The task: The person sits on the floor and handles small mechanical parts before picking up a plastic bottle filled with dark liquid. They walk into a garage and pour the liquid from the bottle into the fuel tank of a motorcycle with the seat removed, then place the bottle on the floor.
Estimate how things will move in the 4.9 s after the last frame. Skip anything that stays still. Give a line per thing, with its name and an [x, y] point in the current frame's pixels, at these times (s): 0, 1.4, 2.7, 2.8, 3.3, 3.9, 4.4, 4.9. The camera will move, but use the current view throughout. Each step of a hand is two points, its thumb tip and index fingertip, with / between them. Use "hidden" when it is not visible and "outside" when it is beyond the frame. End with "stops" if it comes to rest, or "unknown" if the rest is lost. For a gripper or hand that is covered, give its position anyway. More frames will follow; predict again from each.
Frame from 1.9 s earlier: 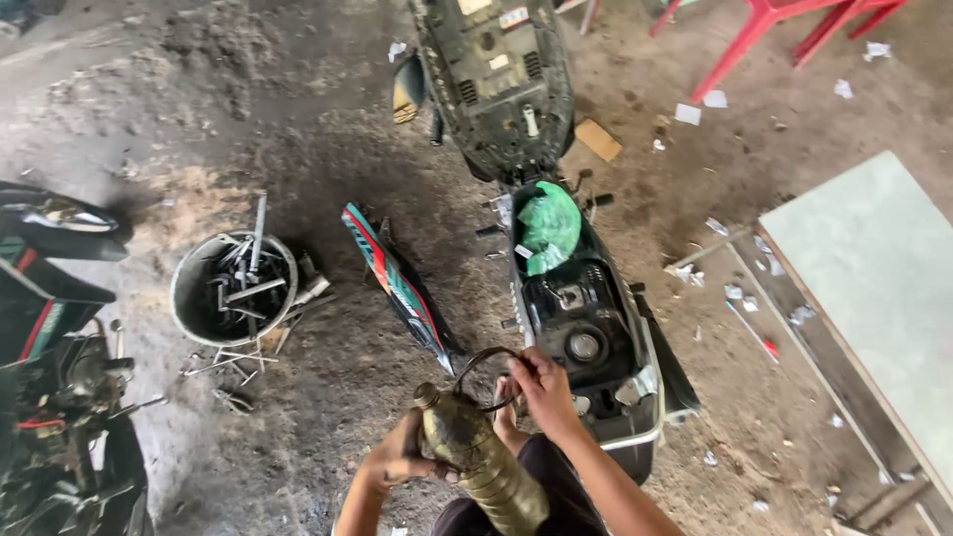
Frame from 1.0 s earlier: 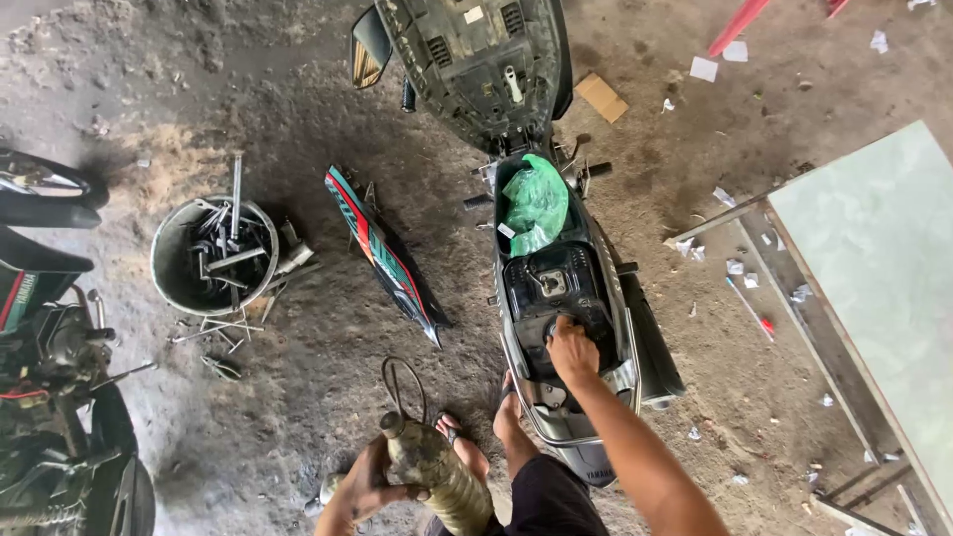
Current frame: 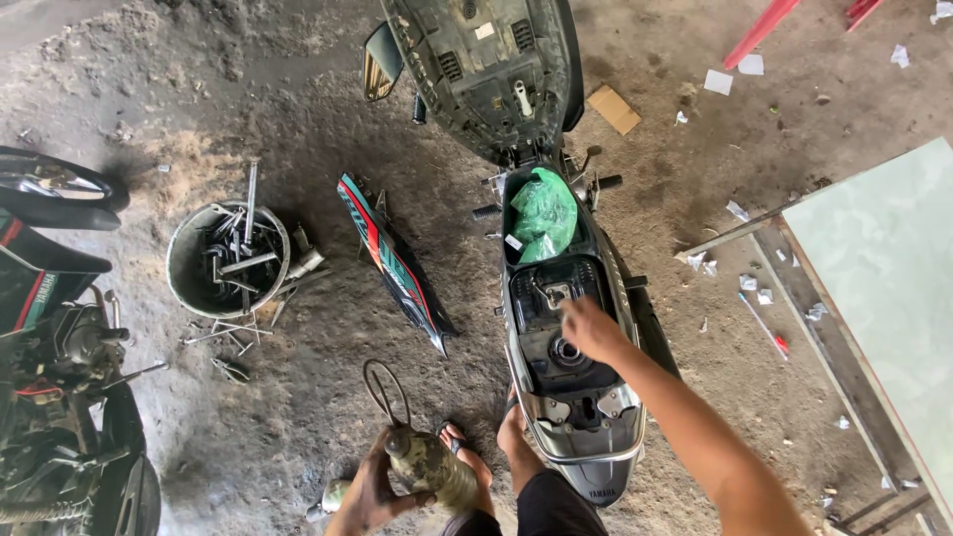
dirty plastic bottle: [432, 467] [439, 476] [475, 401] [476, 393] [452, 363] [432, 356] [416, 363] [413, 372]
thin black hose: [384, 375] [444, 332] [496, 357] [496, 351] [479, 337] [509, 368] stops
small dark bottle cap: [396, 442] [369, 417] [420, 334] [424, 325] [458, 305] [446, 348] [458, 372] [455, 375]
left hand: [431, 498]/[406, 423] [396, 498]/[400, 425] [436, 375]/[453, 363] [437, 369]/[452, 357] [440, 349]/[457, 332] [438, 374]/[430, 339] [436, 387]/[428, 351] [430, 397]/[430, 359]
right hand: [569, 332]/[560, 315] [517, 343]/[514, 352] [528, 356]/[513, 360] [528, 352]/[511, 357] [487, 368]/[477, 372] [496, 358]/[499, 357] [457, 372]/[464, 374] [452, 379]/[460, 374]

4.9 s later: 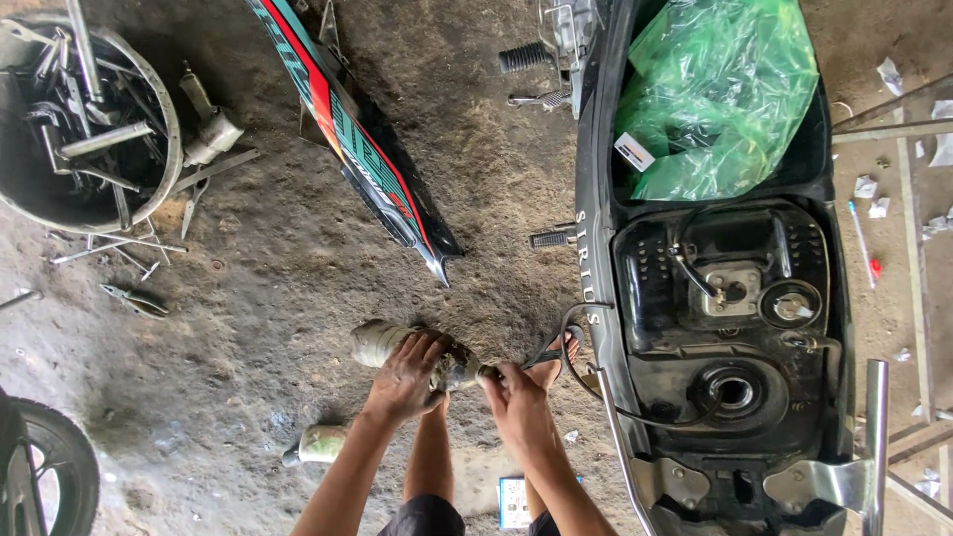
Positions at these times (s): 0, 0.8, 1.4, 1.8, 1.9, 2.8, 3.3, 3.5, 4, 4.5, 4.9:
dirty plastic bottle: [414, 354] [417, 353] [421, 334] [418, 301] [412, 287] [476, 277] [479, 310] [482, 312] [486, 323] stops
thin black hose: [588, 392] [588, 392] [588, 389] [593, 402] [598, 406] [612, 411] [617, 410] [618, 410] [619, 413] stops
left hand: [443, 394]/[442, 334] [435, 386]/[432, 323] [440, 370]/[425, 304] [446, 335]/[429, 279] [450, 319]/[435, 267] [493, 319]/[516, 298] [503, 343]/[514, 308] [504, 342]/[514, 309] [494, 347]/[511, 310] [479, 317]/[498, 306] [475, 320]/[495, 309]
right hand: [484, 383]/[495, 369] [512, 366]/[512, 367] [573, 318]/[562, 288] [554, 325]/[547, 330] [544, 338]/[540, 346] [558, 336]/[547, 335] [555, 329]/[538, 318] [554, 332]/[538, 318] [559, 341]/[542, 331] [559, 343]/[541, 325] [554, 343]/[536, 325]

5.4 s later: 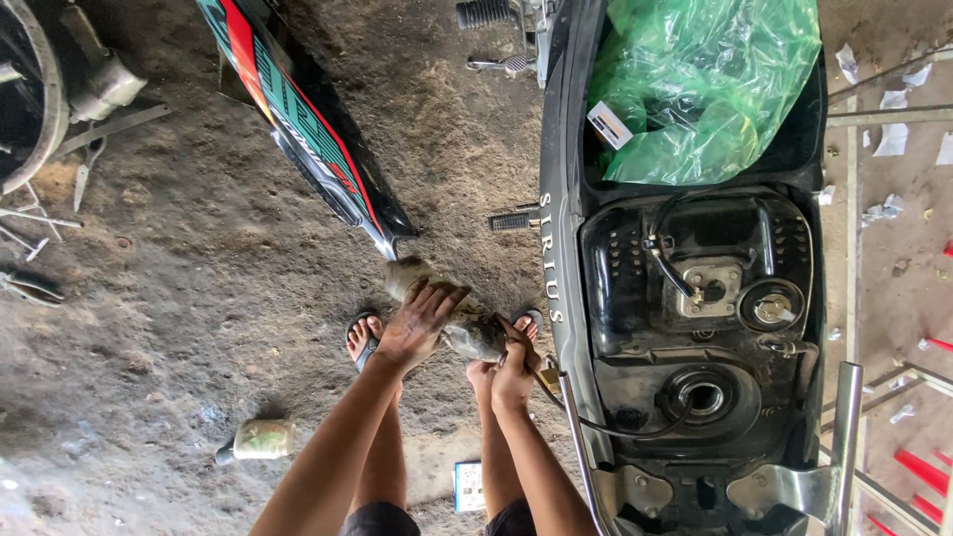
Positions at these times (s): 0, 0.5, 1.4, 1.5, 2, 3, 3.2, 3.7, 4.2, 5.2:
dirty plastic bottle: [445, 308] [441, 295] [420, 277] [420, 275] [421, 278] [426, 288] [427, 286] [419, 274] [422, 270] [437, 273]
left hand: [435, 324]/[463, 288] [449, 324]/[462, 285] [428, 305]/[443, 275] [427, 305]/[443, 276] [433, 314]/[444, 281] [431, 318]/[441, 295] [426, 312]/[442, 290] [423, 295]/[441, 269] [426, 288]/[441, 260] [441, 291]/[464, 260]
right hand: [515, 342]/[496, 319] [516, 343]/[510, 325] [516, 361]/[508, 368] [516, 363]/[508, 370] [493, 364]/[494, 357] [492, 369]/[498, 369] [493, 368]/[499, 370] [494, 364]/[499, 366] [497, 356]/[500, 357] [491, 348]/[496, 338]

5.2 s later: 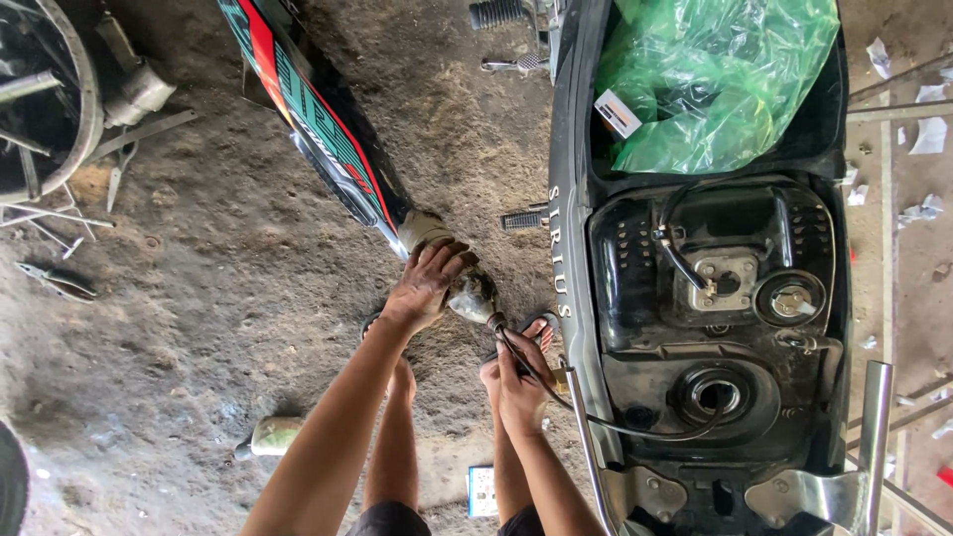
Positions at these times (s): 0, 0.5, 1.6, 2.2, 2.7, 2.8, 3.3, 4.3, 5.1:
dirty plastic bottle: [448, 268] [441, 247] [434, 265] [429, 261] [426, 260] [426, 260] [421, 263] stops
left hand: [452, 286]/[474, 255] [446, 273]/[467, 244] [431, 287]/[462, 257] [431, 288]/[455, 256] [418, 291]/[451, 255] [417, 292]/[450, 256] [418, 290]/[445, 257] [421, 291]/[445, 259] [425, 294]/[446, 261]
right hand: [501, 343]/[506, 333] [502, 343]/[504, 337] [505, 355]/[503, 352] [503, 355]/[502, 354] stops

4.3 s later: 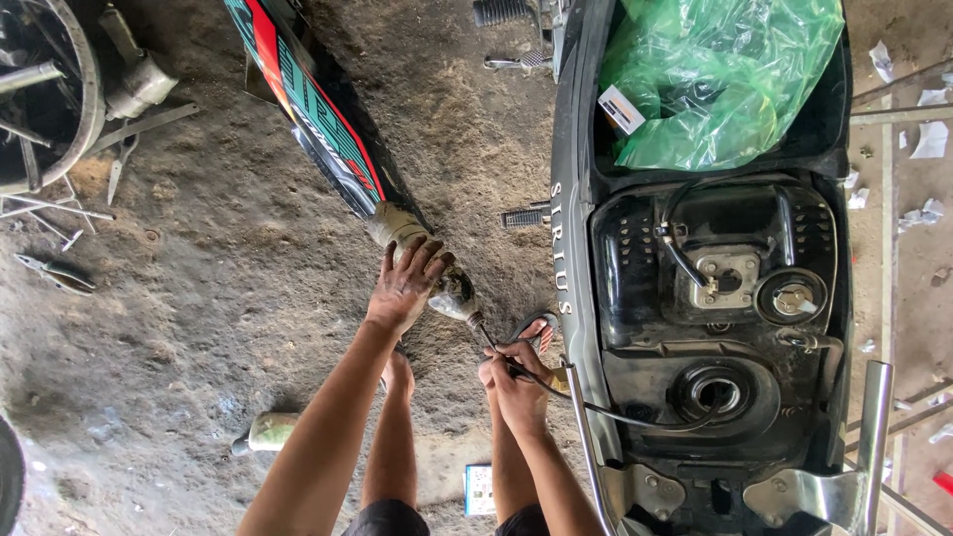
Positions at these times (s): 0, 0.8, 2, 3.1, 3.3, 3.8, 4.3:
dirty plastic bottle: [423, 264] [425, 266] [422, 265] [423, 268] [424, 270] [434, 276] [446, 292]
left hand: [422, 288]/[447, 257] [427, 292]/[448, 259] [417, 289]/[442, 257] [424, 289]/[444, 257] [424, 290]/[445, 259] [433, 290]/[455, 263] [439, 303]/[463, 275]

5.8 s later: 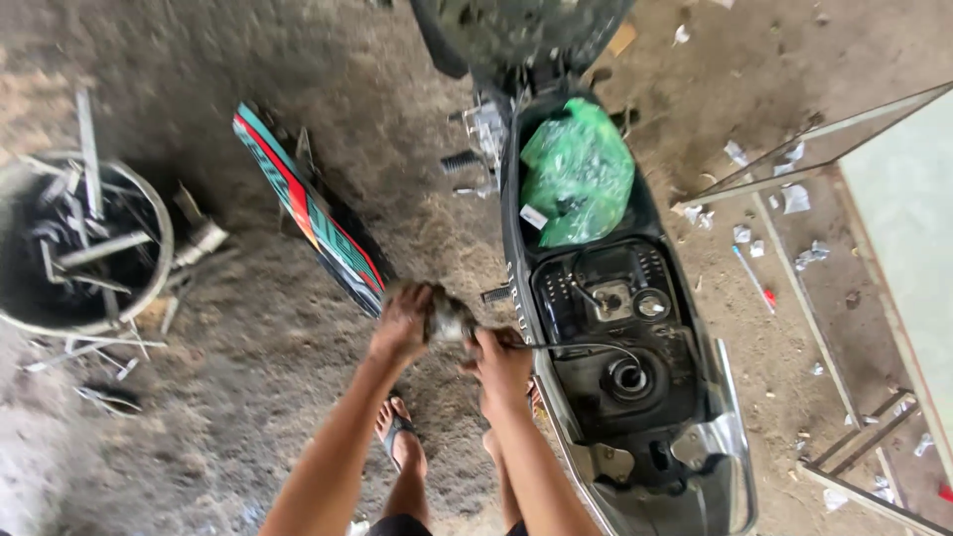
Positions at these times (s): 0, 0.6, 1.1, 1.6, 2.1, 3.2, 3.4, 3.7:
dirty plastic bottle: [436, 316] [476, 394] [517, 425] [544, 452] [555, 459] [633, 513] [634, 512] [647, 518]
thin black hose: [573, 345] [576, 405] [609, 447] [631, 453] [640, 449] [642, 447] [654, 478] [671, 482]
left hand: [424, 326]/[431, 288] [463, 429]/[472, 362] [505, 462]/[502, 392] [534, 491]/[533, 414] [547, 499]/[543, 421] outside/[633, 461] outside/[633, 459] outside/[638, 459]
right hand: [481, 332]/[481, 335] [555, 401]/[549, 414] [627, 431]/[619, 449] [677, 429]/[667, 448] [686, 425]/[673, 446] [666, 413]/[647, 426] [687, 410]/[660, 422] [645, 390]/[649, 370]

